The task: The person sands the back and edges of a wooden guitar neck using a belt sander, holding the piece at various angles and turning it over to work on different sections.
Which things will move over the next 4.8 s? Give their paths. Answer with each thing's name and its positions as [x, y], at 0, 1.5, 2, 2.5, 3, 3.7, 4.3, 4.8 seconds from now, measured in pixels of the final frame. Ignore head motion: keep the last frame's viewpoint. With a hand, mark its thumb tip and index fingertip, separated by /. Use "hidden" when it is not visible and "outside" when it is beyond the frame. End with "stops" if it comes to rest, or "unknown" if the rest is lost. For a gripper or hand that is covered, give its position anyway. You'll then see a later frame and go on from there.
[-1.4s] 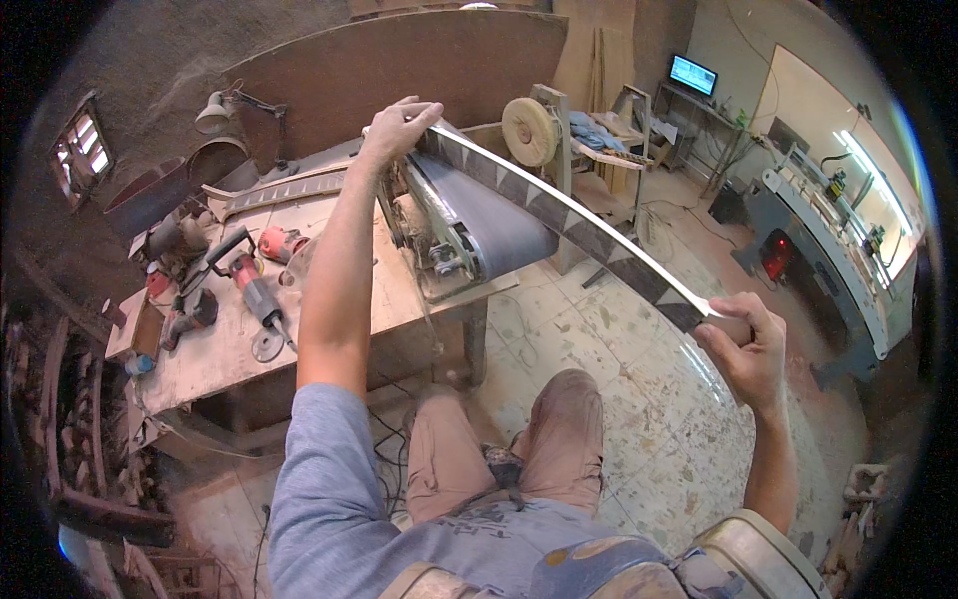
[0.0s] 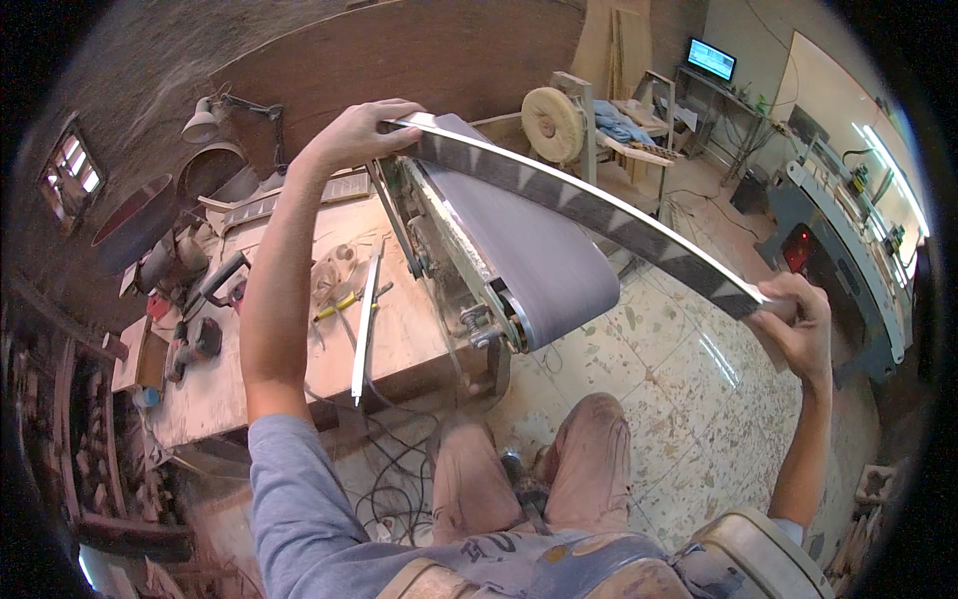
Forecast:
wooden guitar neck with dark inlaid fretboard: [593, 210] [572, 204] [671, 261] [557, 198] [551, 212] [716, 362] [685, 415] [702, 423]
left hand: [414, 136]/[417, 111] [370, 144]/[392, 110] [473, 154]/[501, 126] [364, 141]/[387, 117] [249, 131]/[254, 49] [684, 107]/[665, 91] [743, 476]/[749, 436] [732, 475]/[738, 435]
right hand: [753, 317]/[761, 291] [727, 298]/[733, 268] [809, 382]/[820, 363] [736, 291]/[741, 265] [747, 351]/[742, 332] [719, 475]/[704, 468] [695, 409]/[681, 407] [715, 381]/[690, 373]

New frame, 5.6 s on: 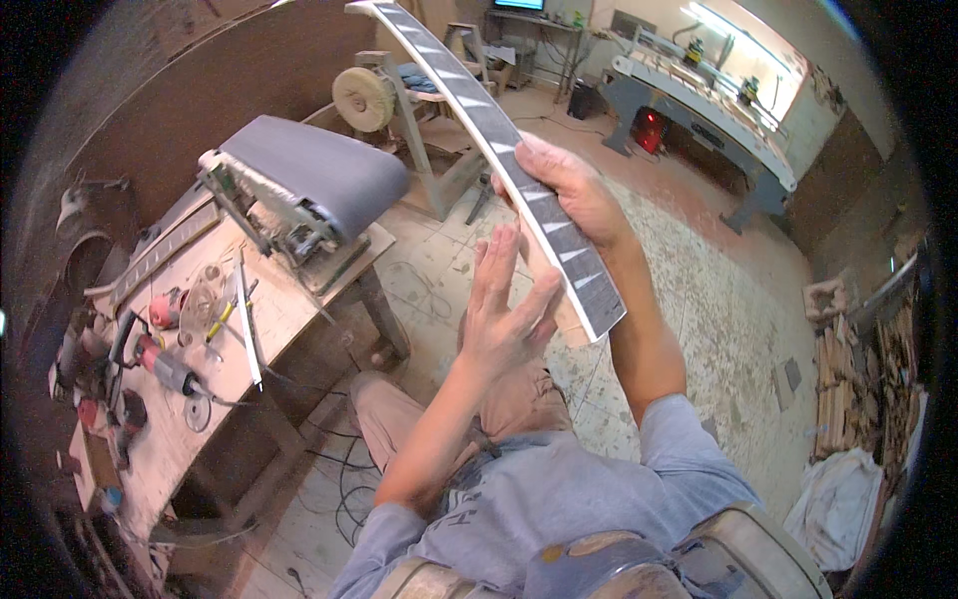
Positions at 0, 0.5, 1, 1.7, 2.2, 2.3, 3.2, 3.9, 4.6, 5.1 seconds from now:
wooden guitar neck with dark inlaid fretboard: [494, 135] [313, 80] [308, 93] [317, 86] [319, 86] [320, 83] [328, 83] [322, 87] [336, 79] [323, 83]
left hand: [546, 301]/[559, 277] [352, 345]/[316, 320] [369, 418]/[346, 399] [376, 416]/[356, 399] stops
right hand: [521, 142]/[490, 152] [316, 95]/[316, 92] [316, 108]/[323, 98] [322, 100]/[332, 85] [320, 100]/[334, 85] [322, 98]/[335, 84] [324, 98]/[338, 78] [319, 103]/[333, 81] [331, 87]/[346, 67] [321, 89]/[330, 81]

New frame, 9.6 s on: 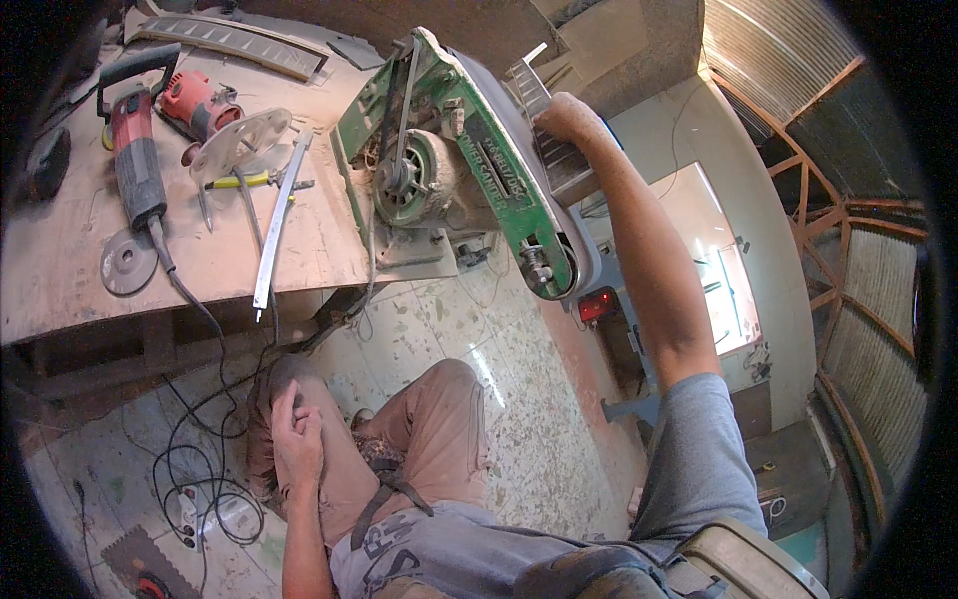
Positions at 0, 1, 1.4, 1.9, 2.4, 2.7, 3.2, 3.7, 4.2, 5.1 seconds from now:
wooden guitar neck with dark inlaid fretboard: [540, 111] [508, 84] [496, 76] [501, 78] [499, 80] [498, 78] [501, 80] [500, 80] [496, 79] [504, 85]
right hand: [538, 119]/[551, 121] [512, 99]/[525, 97] [508, 99]/[516, 99] [511, 100]/[523, 102] [510, 99]/[522, 103] [507, 99]/[521, 104] [507, 100]/[522, 105] [507, 99]/[518, 102] [504, 97]/[518, 100] [510, 101]/[526, 105]

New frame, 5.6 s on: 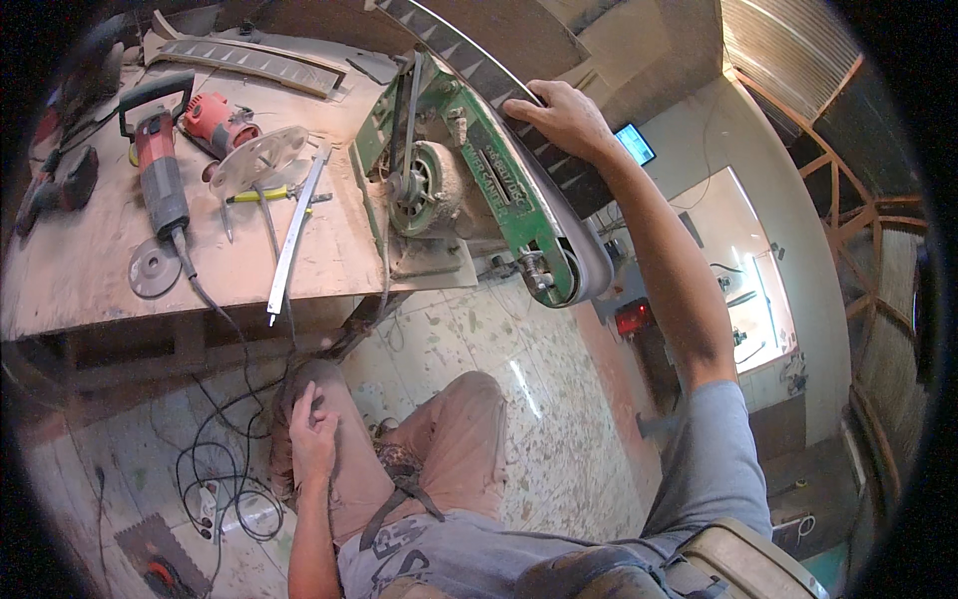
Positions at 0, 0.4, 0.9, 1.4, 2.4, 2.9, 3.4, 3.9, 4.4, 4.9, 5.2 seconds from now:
wooden guitar neck with dark inlaid fretboard: [497, 85] [493, 86] [492, 85] [503, 89] [538, 105] [545, 109] [569, 124] [708, 222] [727, 325] [722, 339] [707, 325]
left hand: [332, 416]/[311, 383] [331, 417]/[312, 383] [330, 416]/[310, 382] [328, 416]/[308, 383] [323, 413]/[303, 383] [324, 414]/[302, 383] [319, 412]/[301, 384] [410, 428]/[405, 392] [666, 413]/[703, 379] [672, 408]/[718, 372] [659, 392]/[695, 345]
right hand: [505, 106]/[524, 107] [503, 108]/[519, 107] [501, 107]/[519, 108] [504, 105]/[527, 107] [532, 111]/[557, 118] [542, 116]/[559, 121] [568, 128]/[583, 138] [720, 228]/[701, 226] [734, 336]/[717, 331] [718, 342]/[698, 342] [697, 330]/[679, 330]

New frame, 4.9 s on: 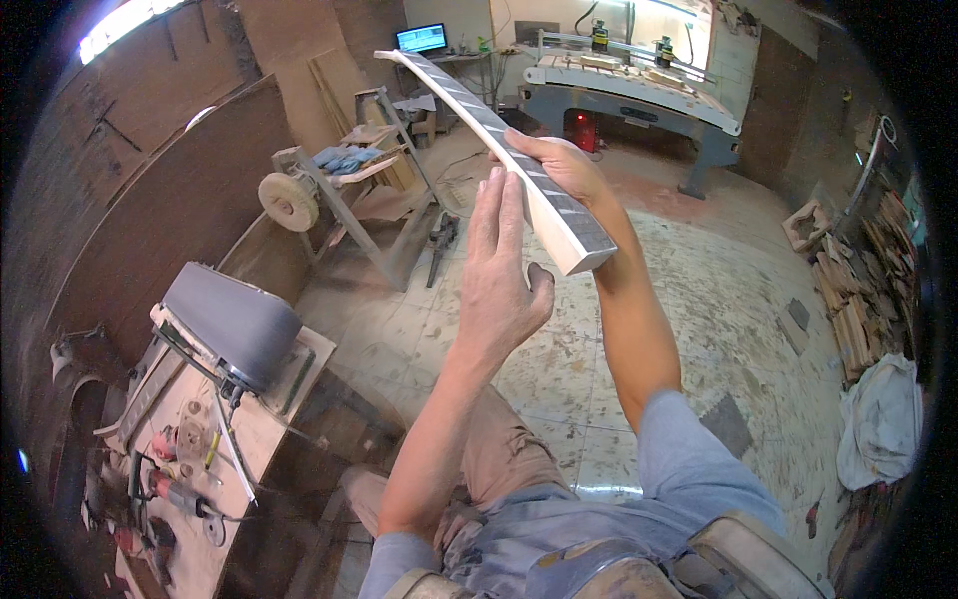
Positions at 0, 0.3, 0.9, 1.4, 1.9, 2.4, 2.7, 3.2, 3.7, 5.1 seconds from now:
wooden guitar neck with dark inlaid fretboard: [491, 132] [465, 144] [441, 173] [440, 202] [404, 234] [339, 247] [321, 250] stops
left hand: [533, 262]/[510, 175] [502, 264]/[454, 192] [474, 271]/[408, 213] [472, 220]/[408, 173] [208, 198]/[193, 183] [204, 275]/[207, 257] [204, 276]/[207, 258] [202, 284]/[201, 261] stops
right hand: [509, 130]/[496, 159] [476, 154]/[469, 177] [442, 166]/[433, 179] [447, 190]/[426, 185] [449, 257]/[450, 225] [401, 256]/[378, 224] [381, 257]/[359, 227] [369, 255]/[349, 226] [364, 256]/[343, 226] [370, 257]/[352, 227]

